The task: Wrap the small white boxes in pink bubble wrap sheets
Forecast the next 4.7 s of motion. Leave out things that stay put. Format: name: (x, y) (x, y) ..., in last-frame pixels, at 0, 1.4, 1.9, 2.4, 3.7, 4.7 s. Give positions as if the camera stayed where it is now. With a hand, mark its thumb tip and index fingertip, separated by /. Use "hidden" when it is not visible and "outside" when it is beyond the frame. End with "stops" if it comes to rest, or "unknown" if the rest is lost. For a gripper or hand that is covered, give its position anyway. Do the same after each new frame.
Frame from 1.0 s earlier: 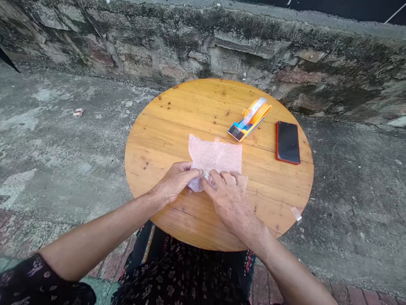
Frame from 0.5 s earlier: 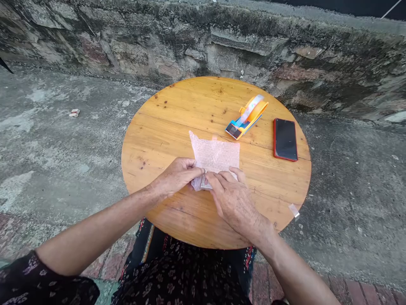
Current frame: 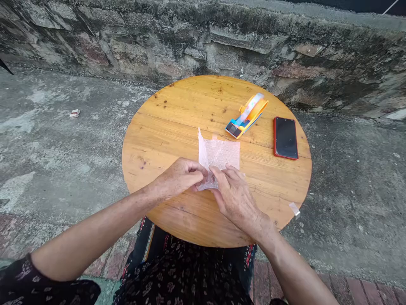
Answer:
left hand: (204, 176)/(210, 181) (202, 191)/(212, 188) (203, 191)/(212, 189) (205, 190)/(208, 191) stops
right hand: (219, 187)/(209, 169) (245, 196)/(245, 190) (235, 180)/(238, 187) (230, 184)/(236, 183) (222, 185)/(221, 189) (215, 188)/(207, 184)

